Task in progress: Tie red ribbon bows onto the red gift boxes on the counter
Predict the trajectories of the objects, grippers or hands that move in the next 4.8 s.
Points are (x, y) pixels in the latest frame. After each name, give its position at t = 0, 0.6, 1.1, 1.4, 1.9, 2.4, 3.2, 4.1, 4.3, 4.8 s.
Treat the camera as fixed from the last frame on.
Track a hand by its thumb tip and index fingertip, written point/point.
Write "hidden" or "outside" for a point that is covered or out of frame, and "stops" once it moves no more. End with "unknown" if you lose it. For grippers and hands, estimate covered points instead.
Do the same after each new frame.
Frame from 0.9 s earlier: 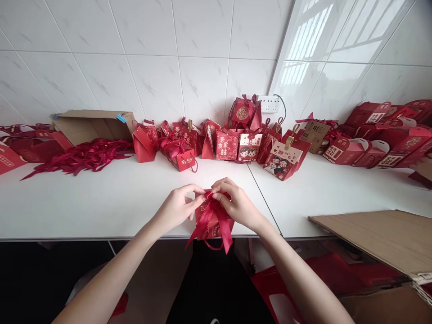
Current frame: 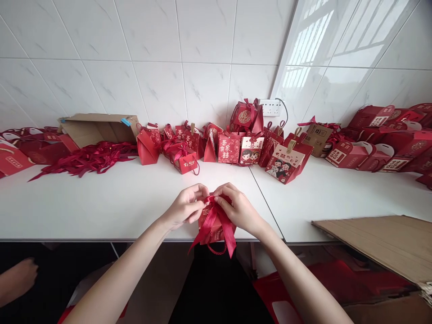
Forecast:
left hand: (209, 204)/(205, 199) (206, 198)/(206, 199) (203, 200)/(203, 201) (202, 194)/(188, 209) (201, 200)/(192, 212) (203, 201)/(193, 212) (209, 198)/(212, 200) (212, 206)/(206, 199) (213, 205)/(210, 198) (212, 205)/(210, 197)
right hand: (217, 197)/(213, 201) (209, 204)/(207, 209) (230, 190)/(233, 204) (227, 192)/(231, 202) (226, 195)/(234, 208) (226, 195)/(237, 208) (218, 199)/(218, 202) stops

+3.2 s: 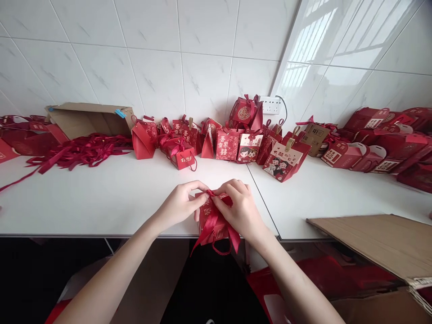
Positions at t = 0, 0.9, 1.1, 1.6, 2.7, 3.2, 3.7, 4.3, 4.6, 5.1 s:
left hand: (207, 195)/(210, 196) (209, 203)/(203, 195) (211, 201)/(208, 194) (209, 202)/(207, 194) (200, 202)/(199, 201) (207, 209)/(202, 207) (198, 202)/(195, 205) (207, 201)/(203, 193) (208, 195)/(204, 203) (208, 197)/(207, 194)
right hand: (215, 196)/(215, 198) (218, 195)/(216, 199) (219, 195)/(216, 199) (217, 196)/(214, 199) (209, 209)/(208, 204) (214, 197)/(214, 200) (211, 201)/(214, 205) (228, 192)/(241, 208) stops

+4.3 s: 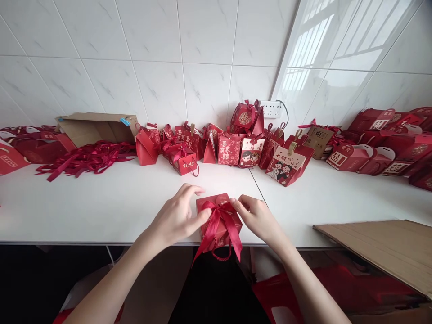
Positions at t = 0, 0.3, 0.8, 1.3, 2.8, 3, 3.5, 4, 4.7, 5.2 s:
left hand: (209, 207)/(205, 199) (210, 200)/(206, 209) (210, 203)/(209, 199) (208, 210)/(205, 210) (205, 209)/(193, 224) (205, 208)/(192, 223) (219, 205)/(216, 208) (220, 207)/(216, 209) (201, 228)/(195, 217) (186, 256)/(183, 266)
right hand: (230, 197)/(244, 214) (230, 198)/(245, 214) (231, 198)/(242, 213) (231, 199)/(240, 213) (231, 200)/(242, 214) (230, 200)/(239, 212) (240, 230)/(251, 247) (238, 242)/(238, 262) (228, 250)/(232, 192) (226, 249)/(234, 192)

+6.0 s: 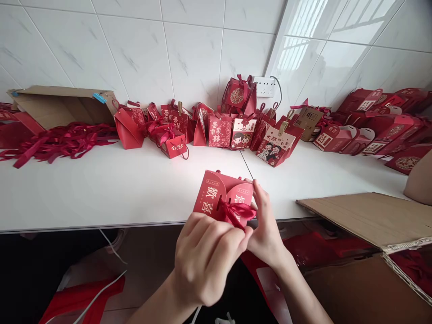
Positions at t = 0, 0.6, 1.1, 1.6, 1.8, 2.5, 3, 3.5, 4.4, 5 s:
red gift box with ribbon bow and cord handles: (223, 202) (231, 211) (232, 213) (236, 209) (239, 208) (240, 207) (240, 208) (236, 209) (238, 213) (239, 208)
left hand: (240, 229)/(240, 238) (256, 250)/(259, 262) (254, 247)/(258, 260) (236, 245)/(240, 260) (245, 244)/(249, 257) (245, 233)/(248, 248) (252, 235)/(254, 251) (236, 234)/(234, 251) (259, 249)/(263, 262) (264, 242)/(268, 259)
right hand: (227, 225)/(258, 180) (234, 235)/(275, 186) (238, 236)/(276, 187) (235, 234)/(281, 186) (237, 233)/(282, 185) (238, 234)/(283, 185) (239, 231)/(282, 185) (236, 231)/(277, 185) (241, 231)/(284, 186) (247, 228)/(282, 187)

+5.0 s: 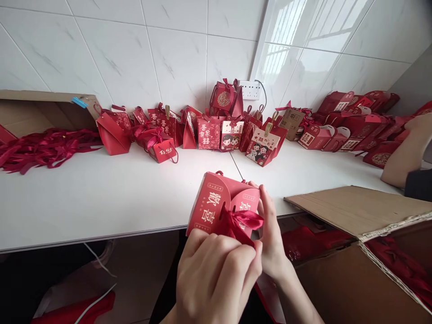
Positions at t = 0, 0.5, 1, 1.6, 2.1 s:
left hand: (248, 243)/(251, 259) (252, 249)/(259, 258) (254, 254)/(263, 268) (253, 255)/(263, 276) (255, 255)/(266, 277)
right hand: (234, 229)/(265, 187) (230, 235)/(271, 190) (230, 239)/(272, 192) (227, 243)/(273, 193) (227, 243)/(271, 193)

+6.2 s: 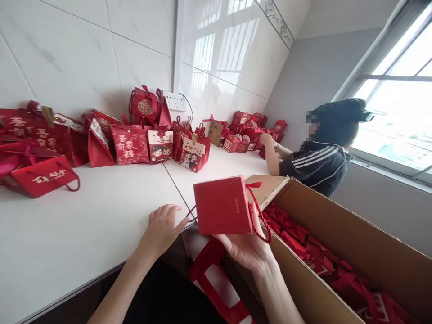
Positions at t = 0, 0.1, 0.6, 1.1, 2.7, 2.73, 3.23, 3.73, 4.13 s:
red gift box with ribbon bow and cord handles: (223, 207) (224, 215) (304, 239) (355, 266) hidden hidden hidden hidden hidden
small red gift box with ribbon and gold lettering: (35, 171) (35, 171) (35, 171) (35, 171) (35, 171) (35, 171) (35, 171) (22, 190) (9, 210)
left hand: (185, 215)/(183, 211) (180, 215)/(182, 211) (206, 223)/(206, 206) (187, 217)/(209, 209) (140, 247)/(142, 218) (128, 248)/(130, 221) (30, 226)/outside unknown
right hand: (250, 207)/(215, 204) (242, 226)/(237, 197) (305, 269)/(351, 225) (367, 281)/(387, 251) (250, 206)/(245, 196) (242, 205)/(236, 196) (151, 229)/(144, 221) (141, 187)/(144, 196) (100, 234)/(100, 248)

